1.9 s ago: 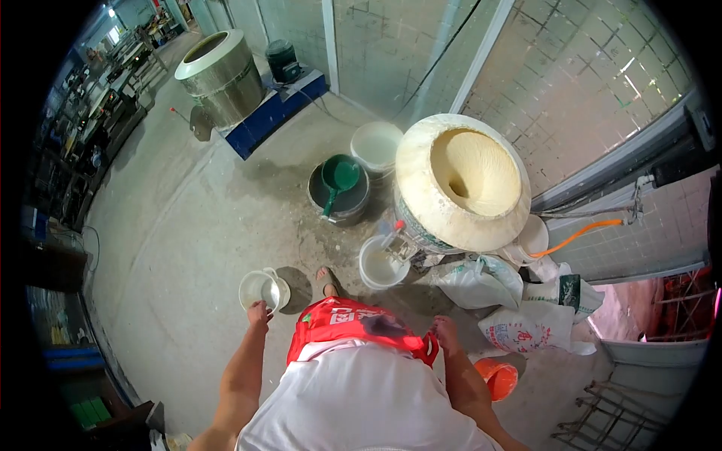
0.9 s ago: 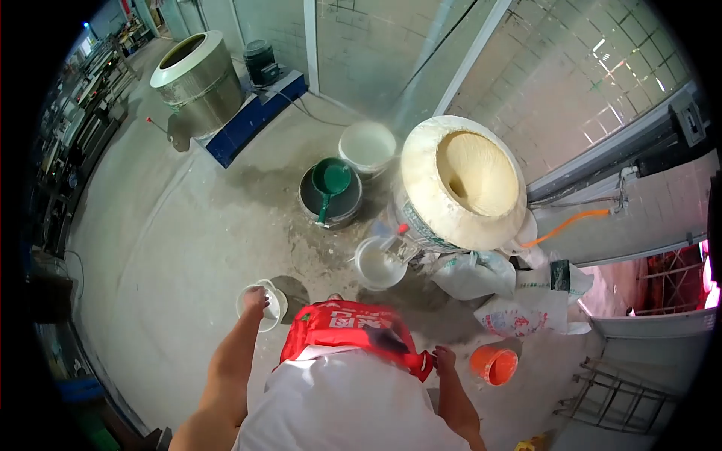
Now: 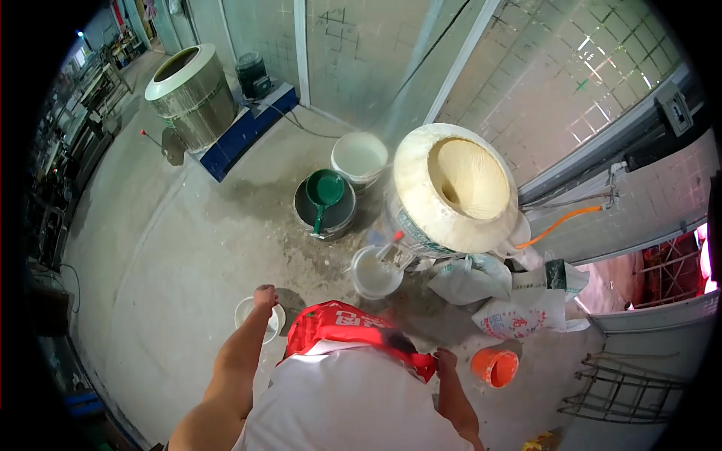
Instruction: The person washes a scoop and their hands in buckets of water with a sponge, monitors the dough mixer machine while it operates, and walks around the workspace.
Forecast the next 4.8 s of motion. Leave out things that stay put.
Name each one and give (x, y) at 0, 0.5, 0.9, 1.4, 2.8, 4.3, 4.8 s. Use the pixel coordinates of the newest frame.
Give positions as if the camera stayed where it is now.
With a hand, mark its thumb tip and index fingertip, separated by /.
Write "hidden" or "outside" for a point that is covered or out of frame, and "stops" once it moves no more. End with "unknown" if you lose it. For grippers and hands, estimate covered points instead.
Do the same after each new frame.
right hand: (439, 352)/(438, 348) (432, 364)/(433, 360) (434, 359)/(433, 356) (429, 360)/(430, 356) stops

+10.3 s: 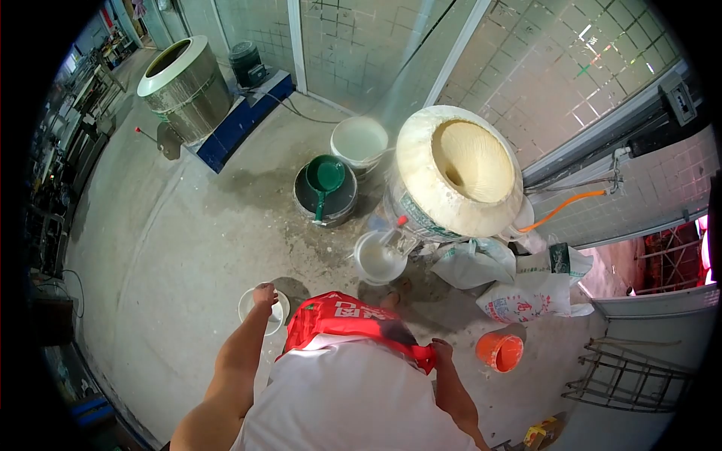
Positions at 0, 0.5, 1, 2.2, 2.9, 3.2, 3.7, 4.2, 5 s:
left hand: (272, 286)/(274, 284) (272, 285)/(274, 283) (273, 287)/(274, 286) (276, 290)/(278, 290) (294, 303)/(292, 302) (319, 326)/(320, 327) (334, 340)/(333, 340) (339, 325)/(338, 325) (346, 340)/(347, 340)
right hand: (433, 342)/(432, 340) (432, 344)/(431, 341) (431, 346)/(432, 343) (431, 350)/(430, 351) (461, 328)/(459, 325) (486, 317)/(485, 316) (488, 304)/(489, 303) (489, 305)/(489, 305) (485, 302)/(485, 301)

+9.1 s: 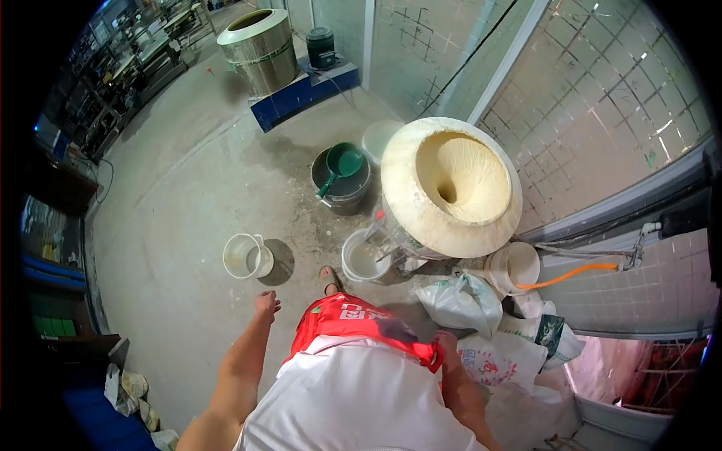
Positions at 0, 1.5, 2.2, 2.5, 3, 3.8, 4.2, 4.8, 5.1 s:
left hand: (275, 292)/(274, 291) (275, 295)/(274, 294) (273, 295)/(275, 294) (272, 299)/(273, 298) (266, 274)/(267, 275) (268, 245)/(270, 246) (279, 235)/(280, 235) stops
right hand: (434, 339)/(433, 336) (432, 341)/(434, 340) (433, 341)/(434, 338) (435, 339)/(432, 338) (426, 349)/(424, 346) (395, 352)/(400, 355) (411, 341)/(412, 338) (398, 353)/(398, 350) (401, 351)/(402, 346)

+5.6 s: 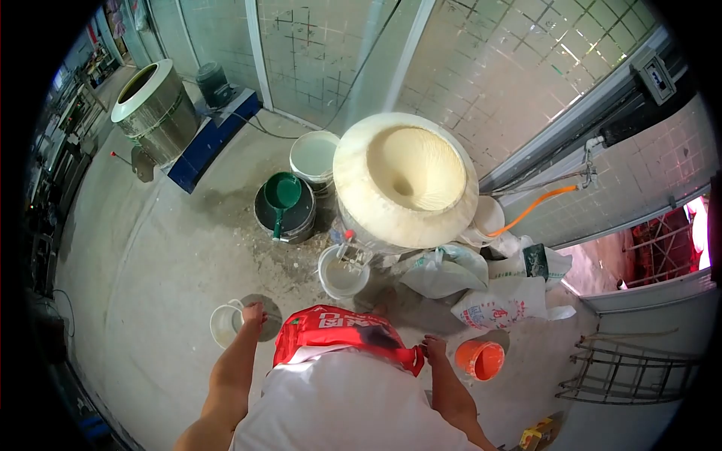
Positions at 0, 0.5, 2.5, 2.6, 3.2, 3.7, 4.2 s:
left hand: (261, 304)/(261, 302) (261, 306)/(261, 304) (273, 300)/(272, 299) (275, 300)/(273, 300) (345, 322)/(338, 320) (374, 317)/(369, 314) (372, 329)/(366, 330)
right hand: (424, 341)/(423, 336) (423, 345)/(421, 340) (498, 310)/(499, 312) (533, 283)/(535, 281) (600, 172)/(603, 168) (597, 164)/(599, 170) (595, 167)/(599, 171)

